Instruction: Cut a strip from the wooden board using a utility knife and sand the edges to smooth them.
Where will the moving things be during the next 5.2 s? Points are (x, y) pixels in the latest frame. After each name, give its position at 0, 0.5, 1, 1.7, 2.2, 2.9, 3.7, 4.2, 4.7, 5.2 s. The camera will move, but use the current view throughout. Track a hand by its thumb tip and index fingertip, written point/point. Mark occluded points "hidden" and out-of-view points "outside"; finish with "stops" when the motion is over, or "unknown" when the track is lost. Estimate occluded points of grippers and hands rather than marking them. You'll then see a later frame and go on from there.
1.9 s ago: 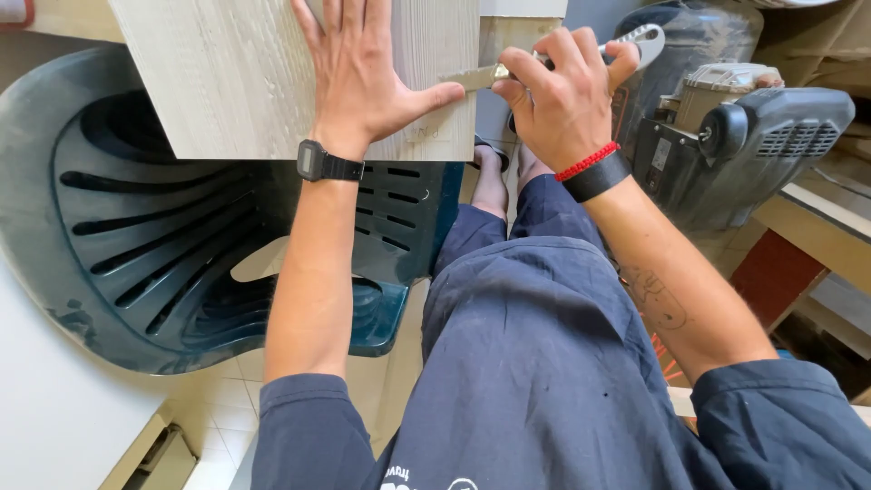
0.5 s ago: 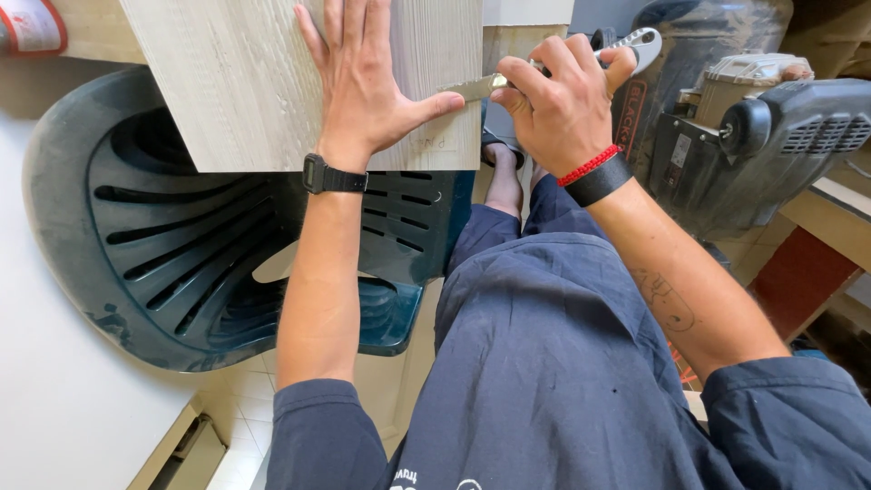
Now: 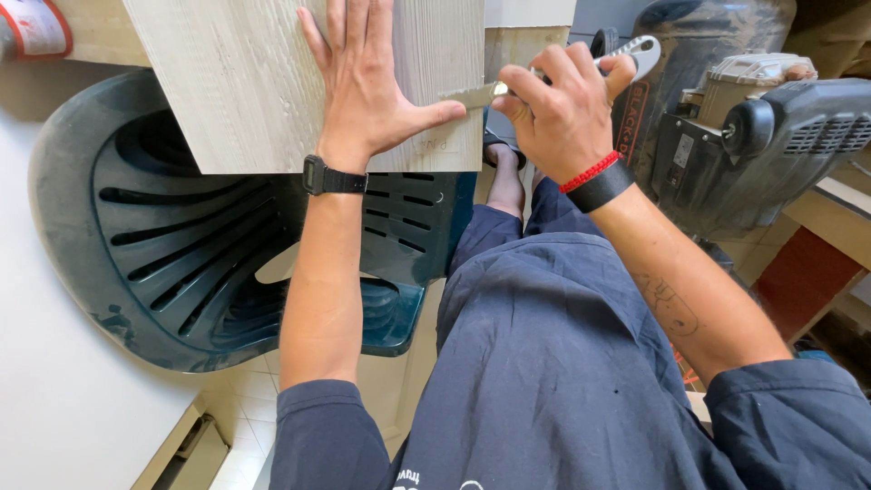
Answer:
white and black utility knife: (553, 78) (552, 74) (553, 62) (550, 70) (552, 63) (552, 54) (549, 64) (552, 50) (552, 44) (555, 20)
left hand: (470, 108)/outside (470, 103)/outside (469, 90)/outside (471, 101)/outside (470, 91)/outside (468, 78)/outside (469, 90)/outside (468, 76)/outside (467, 67)/outside (462, 45)/outside
right hand: (492, 82)/(505, 87) (493, 78)/(505, 83) (493, 65)/(505, 68) (490, 79)/(506, 78) (490, 70)/(505, 68) (494, 57)/(507, 59) (496, 67)/(504, 67) (496, 53)/(509, 54) (495, 43)/(507, 45) (500, 21)/(510, 28)

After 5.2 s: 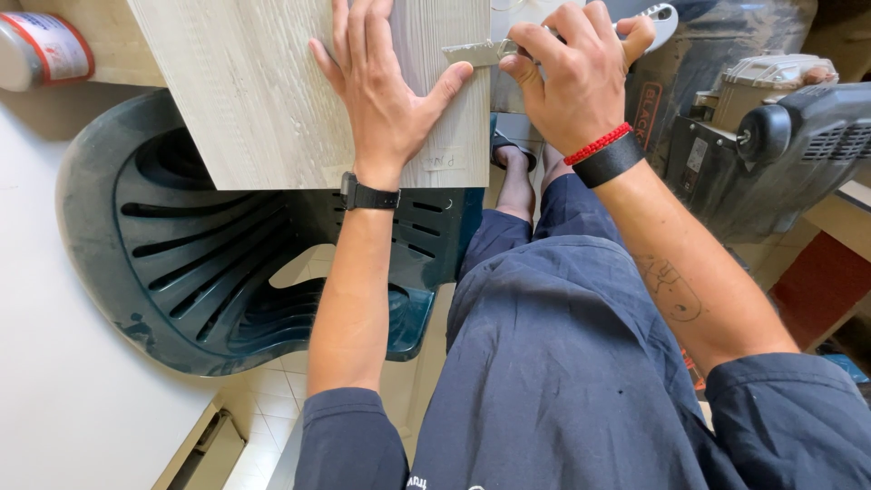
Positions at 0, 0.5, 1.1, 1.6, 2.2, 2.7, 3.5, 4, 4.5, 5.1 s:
white and black utility knife: (562, 41) (563, 53) (564, 33) (564, 24) (568, 6) outside outside outside outside outside
left hand: (469, 65)/outside (474, 75)/outside (470, 54)/outside (471, 45)/outside (471, 32)/outside (469, 8)/outside outside outside outside outside
right hand: (507, 43)/(517, 49) (503, 54)/(518, 57) (508, 34)/(519, 40) (511, 23)/(519, 32) (510, 4)/(523, 9) outside outside outside outside outside

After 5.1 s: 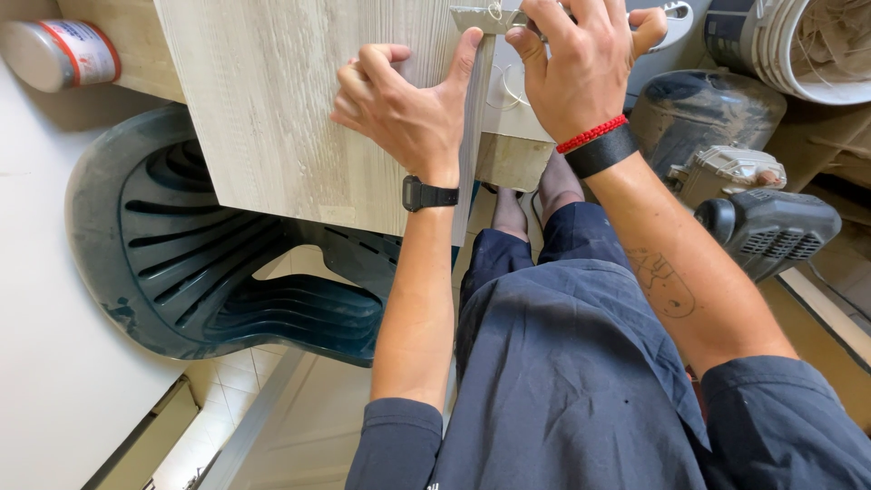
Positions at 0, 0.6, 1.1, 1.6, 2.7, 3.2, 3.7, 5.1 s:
white and black utility knife: (572, 19) (573, 8) outside outside (580, 50) (576, 32) (579, 30) (579, 22)
left hand: (478, 36)/(402, 65) (480, 29)/(366, 29) (484, 32)/(356, 18) (472, 30)/(366, 10) (494, 71)/outside (499, 38)/outside (499, 37)/outside (496, 28)/outside
right hand: (521, 10)/(529, 15) outside/(530, 5) outside outside (528, 53)/(545, 42) (506, 33)/(532, 20) (502, 33)/(536, 27) (499, 23)/(537, 20)

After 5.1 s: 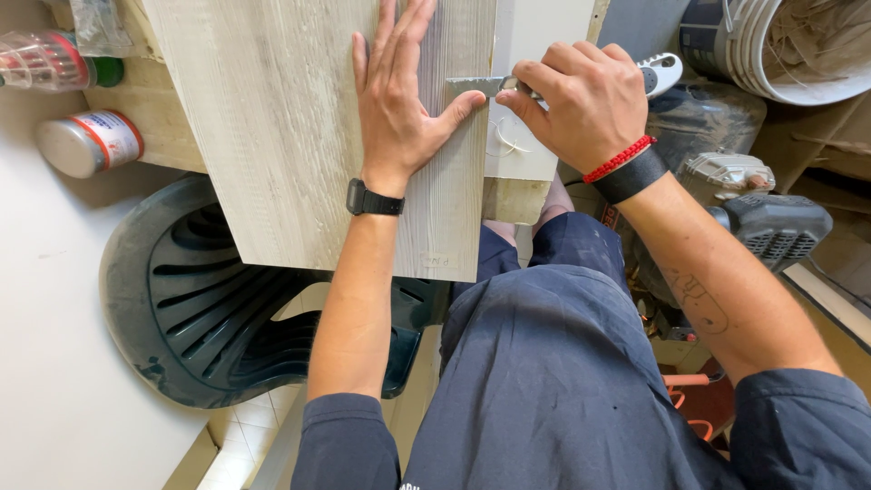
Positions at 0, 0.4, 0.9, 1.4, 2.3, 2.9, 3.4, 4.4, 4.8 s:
white and black utility knife: (565, 83) (566, 75) (566, 72) (566, 71) (567, 72) (568, 71) (568, 68) stops
left hand: (490, 92)/(429, 5) (490, 88)/(428, 3) (490, 84)/(429, 2) (489, 83)/(430, 3) (491, 83)/(430, 1) (491, 83)/(430, 2) (491, 78)/(430, 1) (491, 78)/(431, 1) (491, 71)/(432, 1)
right hand: (492, 89)/(526, 83) (492, 83)/(529, 77) (493, 80)/(529, 75) (496, 78)/(529, 74) (496, 79)/(532, 75) (495, 78)/(531, 73) (496, 76)/(532, 69) (496, 73)/(532, 68) (497, 69)/(532, 64)

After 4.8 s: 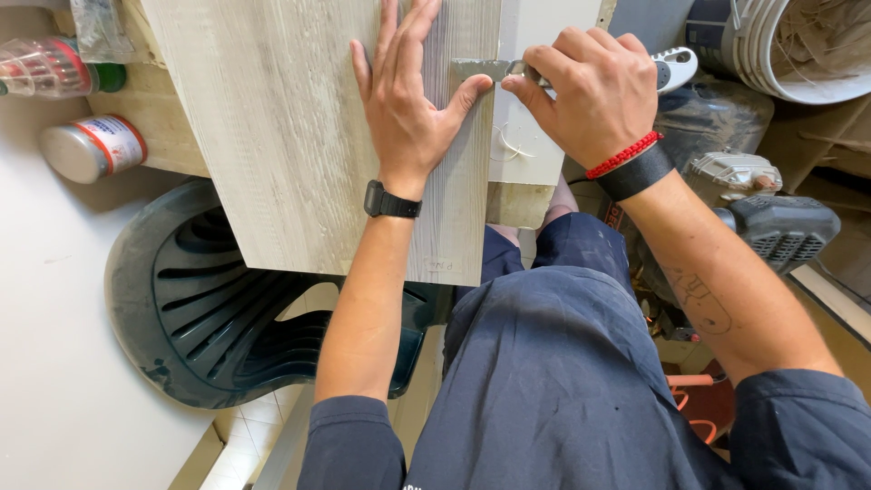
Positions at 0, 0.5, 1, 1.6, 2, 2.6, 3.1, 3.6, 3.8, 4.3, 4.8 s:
white and black utility knife: (574, 69) (573, 72) (573, 74) (573, 73) (573, 62) (575, 67) (574, 63) (578, 58) (578, 47) (579, 44) (668, 42)
left hand: (494, 77)/(435, 7) (493, 84)/(435, 10) (491, 81)/(434, 12) (493, 81)/(438, 13) (491, 71)/(436, 13) (497, 78)/(438, 11) (496, 77)/(440, 13) (499, 72)/(443, 10) (495, 58)/(438, 12) (494, 49)/(439, 14) (504, 35)/(497, 25)
right hand: (501, 75)/(536, 70) (500, 79)/(536, 75) (497, 78)/(534, 75) (499, 78)/(536, 75) (493, 69)/(535, 67) (501, 74)/(539, 70) (501, 74)/(537, 65) (502, 67)/(540, 60) (503, 52)/(542, 54) (501, 47)/(543, 41) (648, 33)/(648, 36)

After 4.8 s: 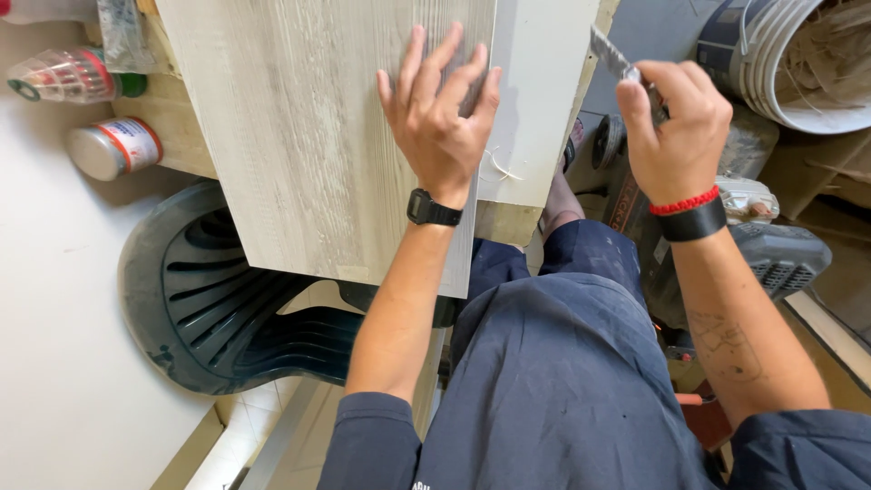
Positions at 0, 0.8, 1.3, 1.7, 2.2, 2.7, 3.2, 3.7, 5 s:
white and black utility knife: (645, 87) (668, 176) (616, 127) (565, 105) (568, 99) (567, 101) (569, 83) (564, 84) (571, 33)
left hand: (495, 70)/(488, 61) (643, 167)/(644, 163) (575, 205)/(537, 193) (487, 109)/(421, 2) (486, 109)/(420, 3) (488, 117)/(424, 11) (487, 101)/outside (485, 105)/(426, 1) (486, 42)/outside
right hand: (624, 79)/(630, 78) (654, 165)/(634, 200) (565, 134)/(575, 113) (497, 115)/(527, 103) (496, 104)/(531, 97) (496, 110)/(529, 101) (493, 96)/(528, 86) (489, 97)/(523, 86) (492, 41)/(531, 34)

